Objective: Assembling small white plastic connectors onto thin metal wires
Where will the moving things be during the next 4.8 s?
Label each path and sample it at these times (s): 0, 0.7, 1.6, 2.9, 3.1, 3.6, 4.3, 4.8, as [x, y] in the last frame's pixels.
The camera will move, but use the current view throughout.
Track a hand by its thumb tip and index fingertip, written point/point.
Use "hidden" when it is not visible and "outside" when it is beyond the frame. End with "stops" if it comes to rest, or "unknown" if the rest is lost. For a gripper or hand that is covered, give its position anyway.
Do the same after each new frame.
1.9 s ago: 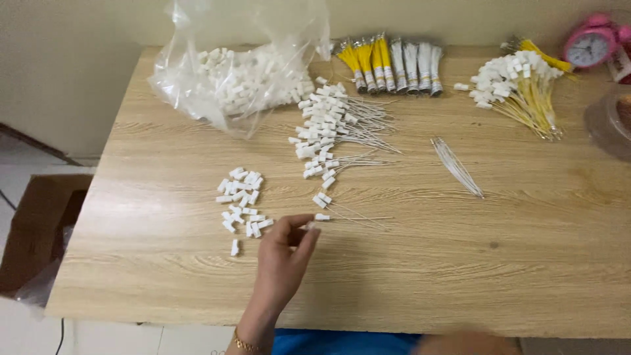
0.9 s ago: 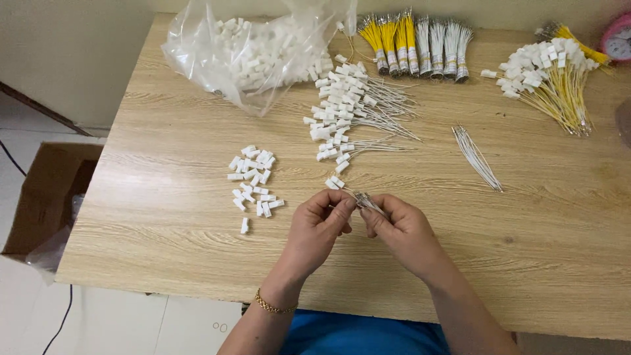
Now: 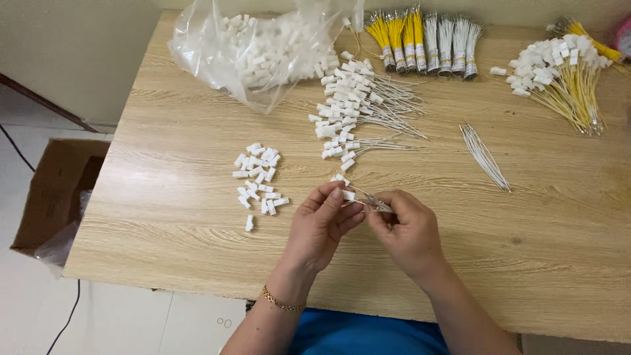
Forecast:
bunch of thin white wires: [380, 205] [369, 207] [423, 181] [380, 204] [380, 204] [370, 202] [358, 186] [388, 183]
small white plastic connector: [281, 202] [281, 202] hidden [352, 197] [351, 197] [355, 199] [339, 195] [339, 195]
left hand: [338, 194]/[343, 186] [344, 196]/[344, 192] [281, 205]/[284, 199] [343, 189]/[343, 189] [342, 189]/[343, 190] [349, 191]/[345, 194] [319, 196]/[308, 179] [276, 203]/[280, 202]
right hand: [369, 209]/[371, 201] [366, 212]/[364, 204] [411, 183]/[413, 181] [369, 209]/[373, 208] [369, 209]/[372, 205] [365, 205]/[366, 204] [359, 193]/[357, 191] [387, 181]/[379, 186]

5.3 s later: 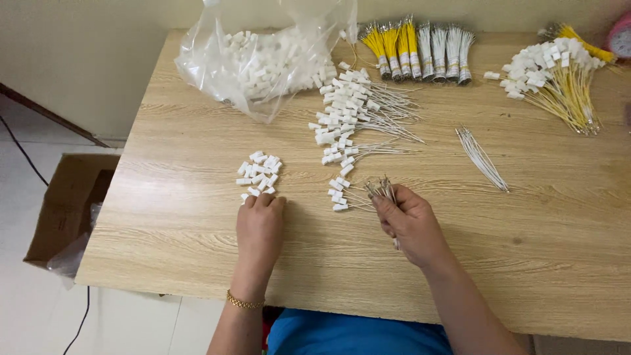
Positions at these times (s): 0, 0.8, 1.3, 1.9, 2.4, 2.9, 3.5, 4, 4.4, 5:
bunch of thin white wires: [387, 195] [374, 192] [381, 197] [373, 207] [372, 203] [366, 205] [366, 201] [370, 201] [374, 201] [379, 202]
small white plastic connector: [271, 213] [271, 213] [271, 213] [271, 213] [271, 213] [271, 213] [271, 213] [271, 213] [294, 206] [327, 194]
left hand: [281, 207]/[283, 202] [350, 197]/[354, 195] [342, 192]/[348, 186] [335, 186]/[342, 198] [337, 185]/[338, 200] [344, 190]/[340, 200] [348, 189]/[342, 200] [337, 190]/[323, 179] [287, 230]/[283, 221] [342, 202]/[341, 190]
right hand: [376, 198]/[376, 205] [372, 195]/[367, 199] [369, 199]/[368, 202] [363, 212]/[367, 211] [364, 208]/[365, 207] [363, 209]/[363, 207] [375, 201]/[370, 204] unknown

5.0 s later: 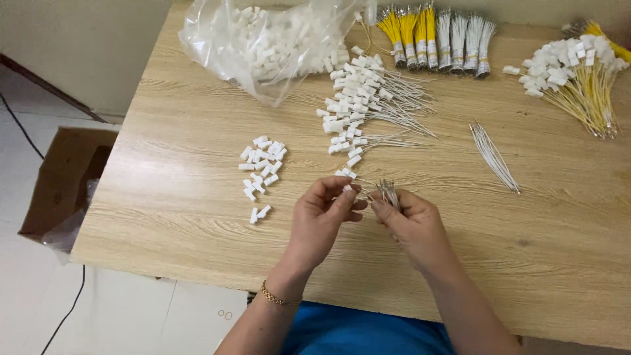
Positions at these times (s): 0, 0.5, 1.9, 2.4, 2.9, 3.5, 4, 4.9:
bunch of thin white wires: [389, 196] [398, 201] [387, 202] [380, 200] [385, 178] [443, 155] [422, 167] [386, 188]
small white plastic connector: [348, 189] [359, 193] [360, 193] [355, 188] [352, 175] [352, 170] hidden hidden
small white plastic connector: [264, 211] [264, 211] [264, 211] [264, 211] [264, 211] [264, 211] [264, 211] [327, 191]
left hand: [350, 194]/[349, 182] [352, 185]/[353, 182] [355, 184]/[351, 188] [361, 183]/[357, 187] [363, 173]/[354, 171] [347, 172]/[350, 164] [398, 193]/[402, 168] [327, 200]/[331, 184]
right hand: [373, 202]/[375, 206] [377, 203]/[381, 199] [372, 204]/[375, 202] [377, 202]/[377, 198] [382, 176]/[378, 179] [436, 159]/[425, 164] [384, 226]/[383, 228] [385, 191]/[383, 200]

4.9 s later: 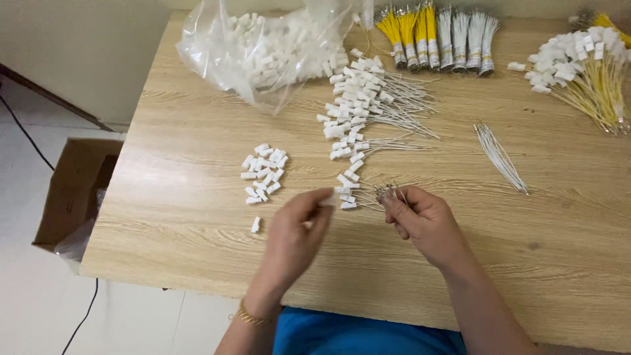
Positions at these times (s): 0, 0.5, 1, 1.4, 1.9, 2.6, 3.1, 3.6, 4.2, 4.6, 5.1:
bunch of thin white wires: [388, 195] [398, 200] [410, 200] [408, 203] [403, 202] [379, 184] [410, 167] [407, 174] [415, 186] [408, 190] [413, 196]
small white plastic connector: [328, 200] [349, 197] [369, 195] [368, 199] [367, 200] [343, 190] [343, 190] hidden hidden hidden hidden
small white plastic connector: [256, 225] [256, 225] [256, 225] [256, 225] [256, 225] hidden hidden hidden hidden hidden [371, 192]
left hand: [329, 210]/[332, 194] [375, 198]/[377, 193] [364, 195]/[366, 187] [360, 195]/[369, 189] [359, 194]/[367, 189] [316, 201]/[301, 184] [274, 218]/[270, 215] [366, 192]/[372, 189] [384, 192]/[379, 179] [380, 193]/[380, 186] [366, 187]/[376, 185]
right hand: [388, 198]/[386, 207] [392, 200]/[388, 207] [394, 204]/[392, 203] [393, 210]/[394, 210] [390, 205]/[388, 210] [377, 190]/[375, 190] [400, 170]/[391, 167] [399, 175]/[392, 168] [409, 182]/[408, 188] [392, 193]/[391, 192] [392, 200]/[396, 201]

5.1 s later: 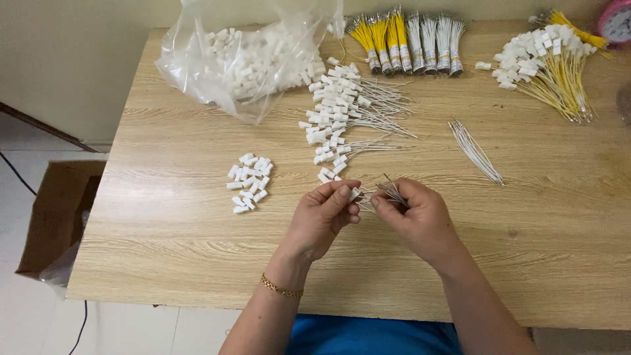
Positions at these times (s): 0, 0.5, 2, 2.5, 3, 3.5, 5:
bunch of thin white wires: [392, 193] [388, 197] [422, 169] [380, 192] [383, 201] [396, 195] [374, 203]
small white plastic connector: [354, 193] [353, 200] [320, 196] [320, 196] hidden hidden hidden
small white plastic connector: [259, 195] [259, 195] hidden hidden hidden [356, 199] [357, 201]
left hand: [348, 188]/[358, 186] [346, 187]/[358, 192] [278, 188]/[274, 181] [300, 199]/[296, 191] [358, 196]/[359, 191] [353, 198]/[355, 189] [357, 201]/[356, 194]
right hand: [372, 198]/[376, 200] [375, 204]/[380, 203] [415, 177]/[412, 180] [372, 196]/[372, 198] [369, 205]/[368, 205] [376, 202]/[379, 197] [368, 207]/[371, 202]

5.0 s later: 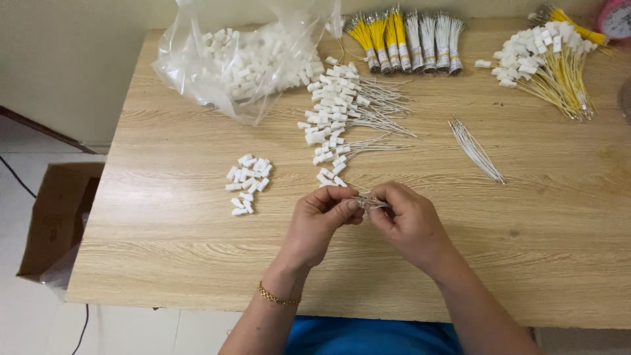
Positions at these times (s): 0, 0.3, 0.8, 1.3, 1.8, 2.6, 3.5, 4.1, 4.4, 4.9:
bunch of thin white wires: [374, 203] [370, 199] [453, 164] [392, 192] [389, 201] [383, 204] [397, 187] [378, 192] [362, 196] [378, 195]
small white plastic connector: [263, 184] [263, 184] [275, 184] [287, 185] [346, 202] [351, 200] [324, 193] [310, 190] stops
small white plastic connector: hidden hidden hidden hidden [265, 171] [265, 171] [265, 171] [265, 171] [279, 168] hidden
left hand: [357, 201]/[355, 194] [357, 198]/[354, 189] [290, 184]/[283, 173] [289, 191]/[286, 184] [350, 208]/[347, 192] [349, 203]/[349, 191] [339, 185]/[338, 176] [262, 184]/[261, 177] [280, 179]/[274, 179] [294, 181]/[298, 176]
right hand: [368, 207]/[370, 202] [371, 197]/[371, 200] [437, 167]/[442, 159] [375, 198]/[373, 194] [373, 209]/[372, 201] [368, 211]/[366, 203] [391, 181]/[382, 178] [370, 194]/[368, 197] [366, 200]/[359, 194] [375, 199]/[370, 202]

